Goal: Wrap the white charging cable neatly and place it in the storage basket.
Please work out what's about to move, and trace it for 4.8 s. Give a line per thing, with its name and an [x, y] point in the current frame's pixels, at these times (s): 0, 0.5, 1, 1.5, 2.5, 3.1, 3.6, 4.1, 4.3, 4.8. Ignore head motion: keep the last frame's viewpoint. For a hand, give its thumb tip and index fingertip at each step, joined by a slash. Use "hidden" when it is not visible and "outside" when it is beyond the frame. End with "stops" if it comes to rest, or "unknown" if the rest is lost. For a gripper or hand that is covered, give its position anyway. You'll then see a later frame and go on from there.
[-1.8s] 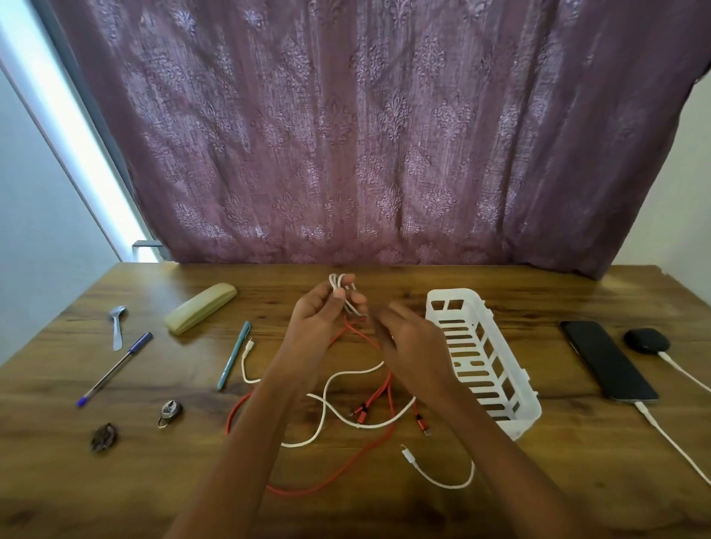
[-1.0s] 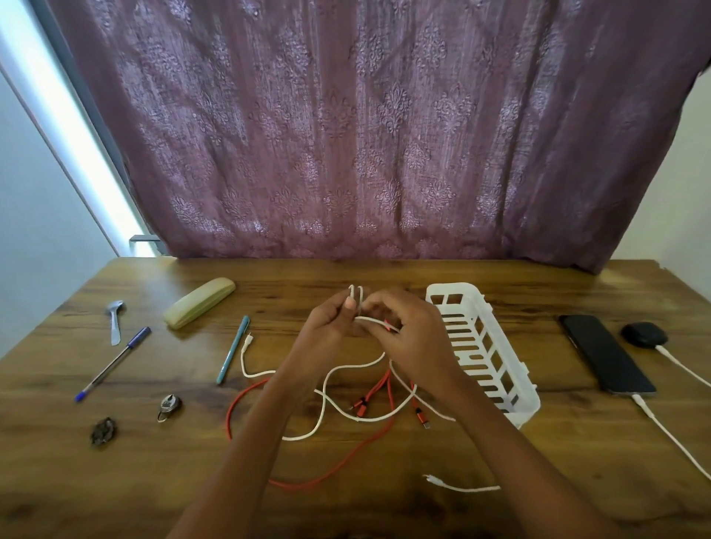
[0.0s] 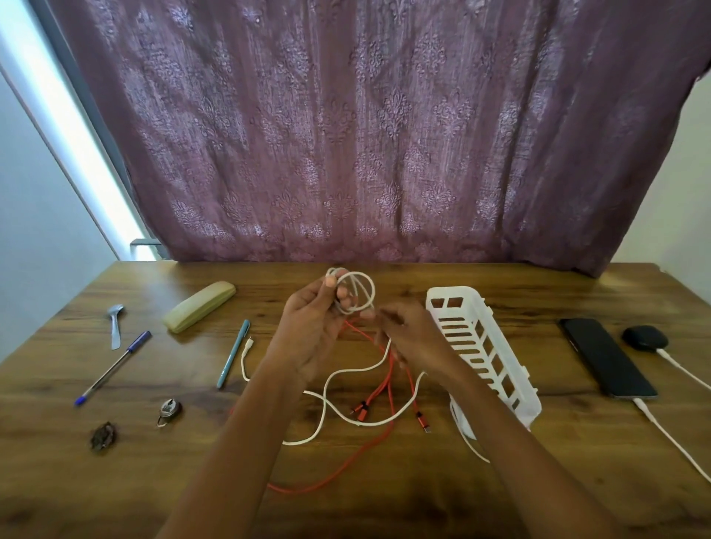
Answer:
white charging cable: [353, 292] [351, 294] [368, 308] [367, 315] [367, 329] [369, 333] [352, 301] [370, 310] [373, 311] [380, 308]
left hand: [335, 275]/[352, 275] [339, 291]/[351, 282] [363, 307]/[380, 299] [360, 291]/[384, 295] [372, 318]/[374, 326] [363, 309]/[383, 324] [332, 283]/[337, 291] [351, 295]/[360, 302] [355, 296]/[366, 304] [364, 296]/[375, 303]
right hand: [370, 307]/[363, 317] [365, 367]/[348, 354] [343, 296]/[356, 284] [355, 290]/[363, 291] [368, 304]/[360, 309] [378, 303]/[384, 307] [383, 336]/[376, 322] [386, 313]/[381, 315] [381, 316]/[369, 313] [375, 324]/[395, 288]

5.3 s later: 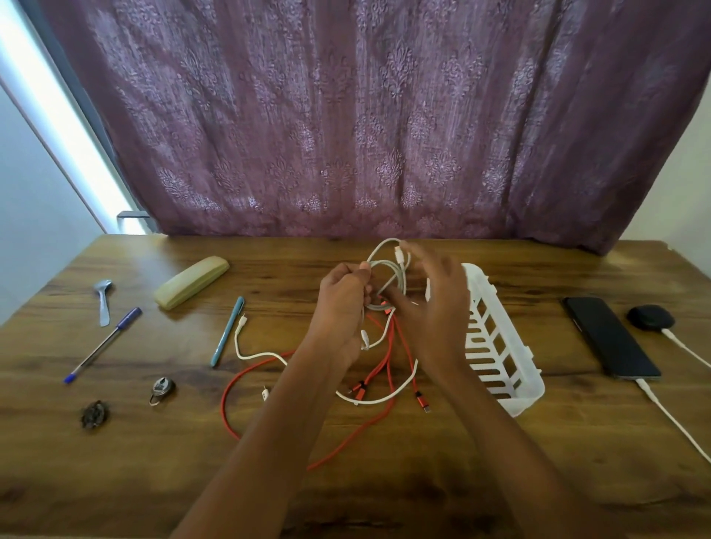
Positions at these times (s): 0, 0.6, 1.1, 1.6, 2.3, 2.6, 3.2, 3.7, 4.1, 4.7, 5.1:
white charging cable: [384, 280] [342, 270] [367, 258] [362, 261] [369, 263] [359, 260] [354, 252] [353, 250] [333, 250] [321, 245] [341, 237]
left hand: [367, 265]/[377, 271] [325, 254]/[329, 256] [345, 241]/[355, 243] [338, 247]/[349, 250] [343, 246]/[353, 253] [336, 246]/[346, 251] [338, 248]/[348, 255] [333, 243]/[345, 245] [311, 242]/[320, 243] [298, 235]/[309, 229] [318, 228]/[329, 226]
right hand: [383, 273]/[399, 245] [468, 255]/[448, 265] [428, 270]/[442, 254] [403, 267]/[390, 274] [366, 269]/[357, 268] [436, 241]/[428, 247] [357, 263]/[353, 250] [360, 270]/[348, 260] [428, 269]/[429, 261] [523, 277]/[522, 260] [407, 252]/[399, 249]

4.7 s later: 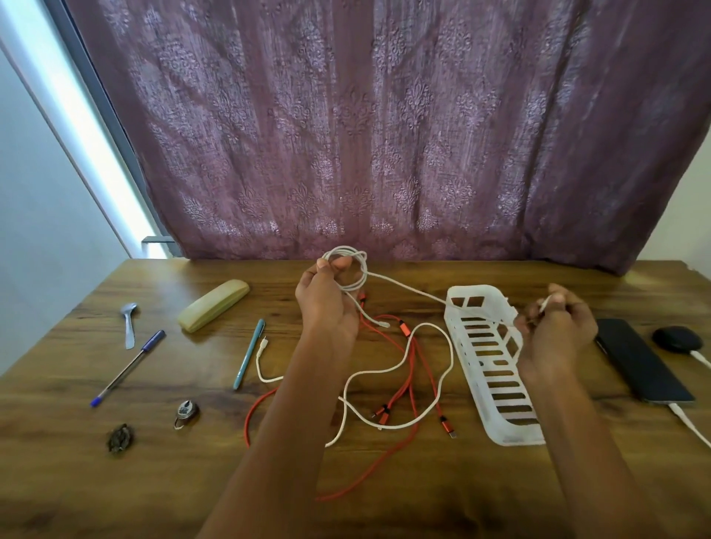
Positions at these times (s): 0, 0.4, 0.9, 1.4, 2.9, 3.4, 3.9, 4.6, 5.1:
white charging cable: [348, 270] [369, 262] [384, 267] [386, 299] [403, 302] [404, 297] [406, 293] [408, 285] [415, 306]
left hand: [326, 260]/[337, 255] [346, 254]/[358, 252] [365, 261]/[382, 258] [404, 236]/[402, 268] [406, 282]/[423, 278] [390, 272]/[407, 280] [390, 279]/[405, 282] [391, 265]/[403, 257] [396, 279]/[415, 266]
right hand: [550, 300]/[548, 284] [434, 277]/[425, 273] [388, 271]/[385, 281] [400, 285]/[396, 281] [405, 285]/[410, 275] [400, 285]/[419, 235] [413, 279]/[409, 257] [412, 277]/[425, 255] [405, 267]/[413, 268]

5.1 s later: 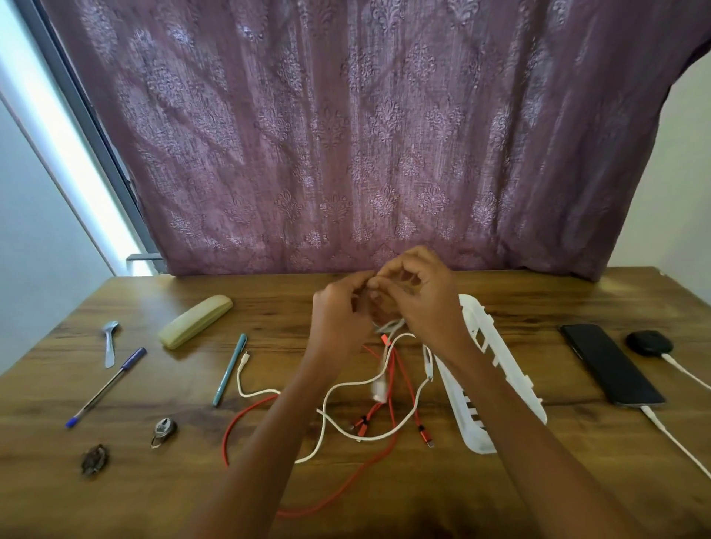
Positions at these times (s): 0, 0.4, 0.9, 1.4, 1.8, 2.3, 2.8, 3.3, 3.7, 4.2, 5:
white charging cable: [383, 316] [382, 300] [386, 306] [385, 303] [384, 310] [385, 314] [377, 299] [388, 308] [383, 301] [380, 290] [381, 296]
left hand: [366, 290]/[383, 277] [360, 288]/[374, 273] [372, 285]/[384, 278] [369, 284]/[378, 289] [372, 298]/[382, 292] [375, 294]/[383, 287] [353, 293]/[361, 293] [369, 301]/[386, 267] [369, 286]/[375, 284] [362, 277]/[366, 279] [368, 284]/[372, 281]
right hand: [372, 278]/[380, 279] [385, 287]/[386, 274] [381, 293]/[396, 262] [387, 293]/[394, 286] [389, 290]/[393, 299] [381, 285]/[399, 287] [397, 284]/[388, 294] [393, 280]/[381, 291] [396, 274]/[405, 276] [404, 271]/[394, 275] [378, 301]/[387, 260]

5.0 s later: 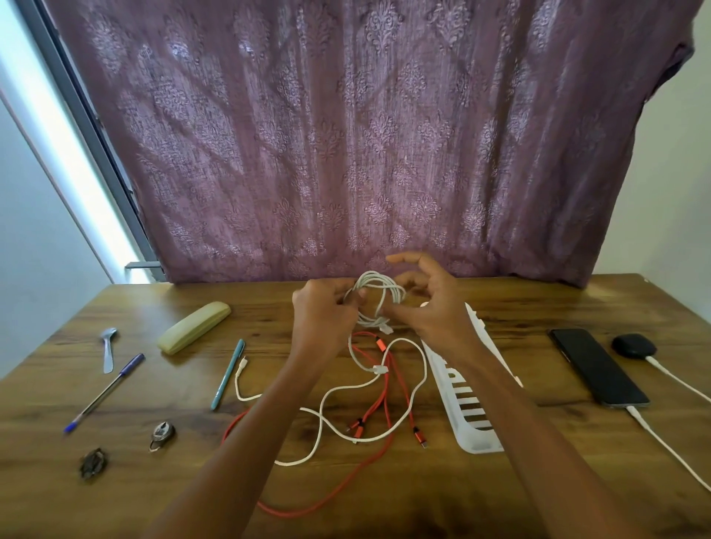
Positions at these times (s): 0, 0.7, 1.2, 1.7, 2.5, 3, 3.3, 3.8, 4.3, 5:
white charging cable: [375, 298] [372, 305] [374, 298] [374, 314] [385, 301] [389, 303] [383, 297] [371, 290] [385, 304] [374, 291]
left hand: [363, 287]/[366, 284] [357, 287]/[363, 284] [358, 288]/[360, 282] [377, 294]/[381, 289] [379, 277]/[384, 262] [378, 294]/[399, 270] [376, 278]/[379, 266] [367, 272]/[368, 267] [375, 301]/[380, 278] [363, 270]/[367, 264]
right hand: [372, 302]/[380, 264] [396, 277]/[387, 276] [404, 273]/[383, 284] [382, 286]/[372, 291] [378, 293]/[373, 293] [394, 283]/[379, 293] [405, 284]/[388, 283] [375, 296]/[383, 284] [403, 275]/[401, 280] [406, 273]/[402, 299]

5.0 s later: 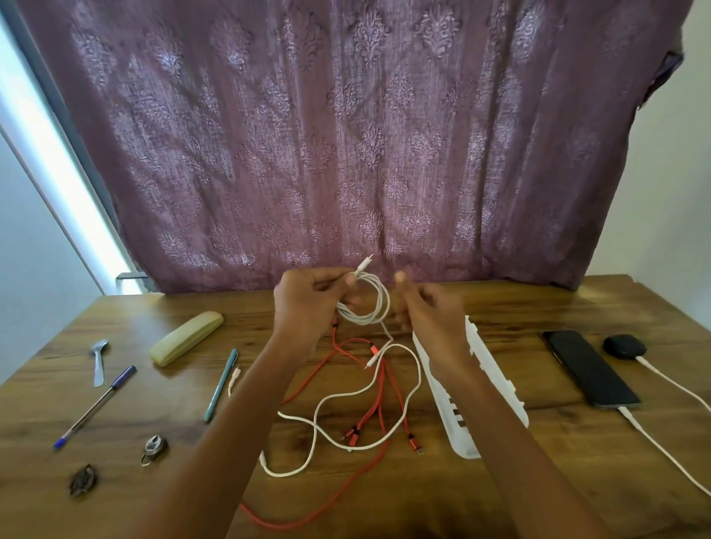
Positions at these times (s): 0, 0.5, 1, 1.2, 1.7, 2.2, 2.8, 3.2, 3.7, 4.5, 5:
white charging cable: [364, 298] [357, 314] [357, 322] [358, 320] [368, 323] [375, 318] [377, 322] [382, 329] [379, 327] [369, 299] [386, 307]
left hand: [353, 278]/[357, 271] [343, 291]/[346, 285] [343, 302]/[350, 294] [344, 300]/[347, 292] [358, 299]/[362, 296] [357, 294]/[367, 293] [361, 300]/[372, 298] [366, 306]/[375, 303] [360, 305]/[367, 304] [354, 295]/[361, 286] [355, 300]/[369, 291]
right hand: [396, 279]/[393, 306] [396, 317]/[395, 311] [391, 300]/[370, 295] [395, 294]/[374, 292] [379, 301]/[372, 297] [375, 304]/[368, 314] [368, 314]/[356, 328] [371, 318]/[365, 318] [416, 278]/[423, 262] [363, 308]/[360, 296] [379, 303]/[401, 293]

